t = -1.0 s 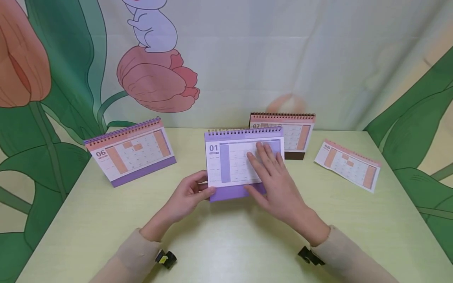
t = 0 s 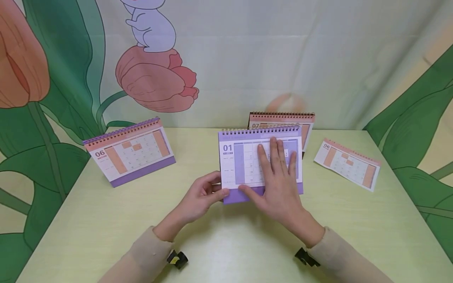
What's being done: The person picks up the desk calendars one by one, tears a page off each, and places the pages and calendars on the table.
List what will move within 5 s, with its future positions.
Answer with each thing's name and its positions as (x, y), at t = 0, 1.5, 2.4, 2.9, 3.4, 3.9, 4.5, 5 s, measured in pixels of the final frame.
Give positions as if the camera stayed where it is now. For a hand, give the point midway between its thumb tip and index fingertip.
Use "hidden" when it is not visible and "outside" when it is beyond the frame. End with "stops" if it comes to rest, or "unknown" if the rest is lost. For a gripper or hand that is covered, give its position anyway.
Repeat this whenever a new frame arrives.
purple desk calendar: (260, 164) (259, 163) (257, 159) (254, 161) (252, 161) (253, 161) (256, 163) (255, 165)
left hand: (226, 178) (225, 175) (219, 167) (218, 168) (216, 167) (215, 168) (221, 171) (223, 173)

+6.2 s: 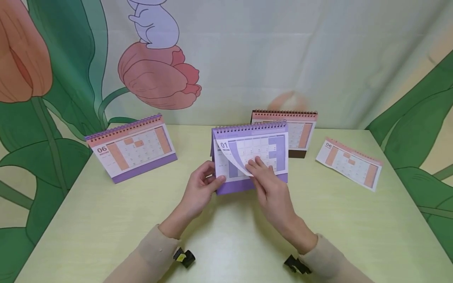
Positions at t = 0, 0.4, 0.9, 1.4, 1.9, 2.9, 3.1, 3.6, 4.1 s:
purple desk calendar: (251, 158) (251, 158) (252, 158) (249, 156) (249, 158) (236, 153) (237, 156) (241, 157) (231, 158)
purple January calendar page: (253, 152) (253, 152) (255, 152) (255, 150) (257, 150) (274, 136) (277, 140) (291, 141) (303, 142)
left hand: (220, 170) (220, 169) (221, 168) (217, 166) (217, 167) (207, 163) (207, 165) (207, 165) (200, 163)
right hand: (242, 168) (240, 168) (241, 168) (249, 168) (258, 171) (276, 144) (281, 142) (295, 138) (308, 136)

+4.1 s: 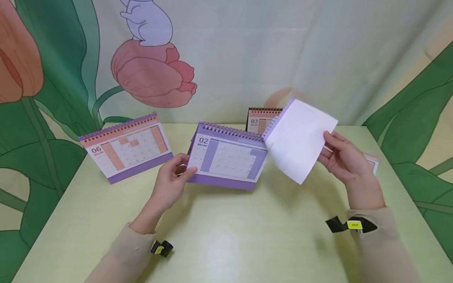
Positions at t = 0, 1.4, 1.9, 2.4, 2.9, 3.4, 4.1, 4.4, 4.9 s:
purple desk calendar: (228, 156) (228, 163) (216, 157) (212, 155) (210, 152) (210, 150) (209, 149) stops
purple January calendar page: (299, 139) (313, 145) (342, 137) (347, 138) (353, 139) (362, 138) (359, 141) (361, 143) (360, 148)
left hand: (196, 162) (191, 168) (181, 165) (182, 165) (183, 162) stops
right hand: (305, 134) (322, 134) (352, 134) unknown

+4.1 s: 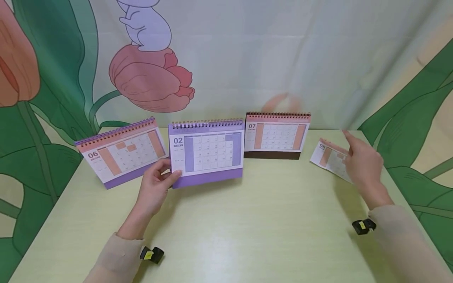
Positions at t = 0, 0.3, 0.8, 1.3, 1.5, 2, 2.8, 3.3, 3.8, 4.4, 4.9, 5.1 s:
purple desk calendar: (207, 153) (205, 154) (203, 154) (202, 154) (202, 154) (201, 152) (200, 143) (202, 139) (201, 136) (204, 135) stops
purple January calendar page: (355, 145) (357, 146) (356, 152) (349, 159) (346, 161) (346, 163) stops
left hand: (181, 164) (180, 164) (179, 165) (178, 165) (178, 165) (178, 164) (177, 156) (179, 151) stops
right hand: (329, 138) (324, 143) (321, 149) (314, 155) (311, 158) (309, 164) (305, 165) (295, 171) (289, 174) (287, 176) (285, 179) (284, 180)

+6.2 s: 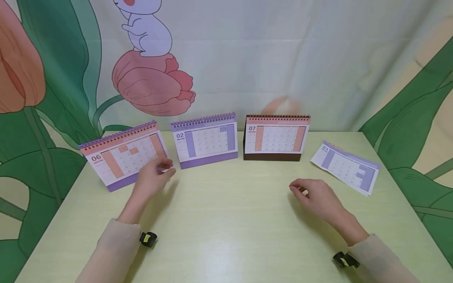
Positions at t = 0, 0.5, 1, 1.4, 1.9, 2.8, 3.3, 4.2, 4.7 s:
pink desk calendar with purple base: (126, 156) (126, 156) (126, 156) (126, 156) (127, 156) (127, 155) (126, 151) (117, 167) (148, 179)
left hand: (174, 163) (158, 165) (131, 165) (108, 165) (115, 173) (116, 172) (117, 169) (102, 182) (125, 187)
right hand: (278, 184) (277, 183) (277, 184) (276, 185) (276, 185) (275, 186) (273, 186) (272, 186) (265, 181)

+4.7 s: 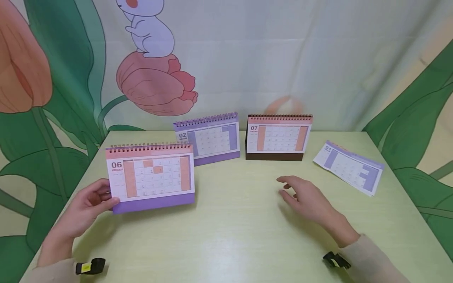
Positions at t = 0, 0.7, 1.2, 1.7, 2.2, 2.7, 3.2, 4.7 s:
pink desk calendar with purple base: (151, 178) (196, 176) (216, 174) (231, 174) (243, 173) (248, 173) (248, 172) (255, 161)
left hand: (128, 186) (169, 182) (187, 183) (200, 182) (210, 184) (217, 187) (220, 186) (224, 173)
right hand: (267, 181) (245, 181) (230, 186) (226, 179) (227, 175) (231, 173) (234, 170) (240, 159)

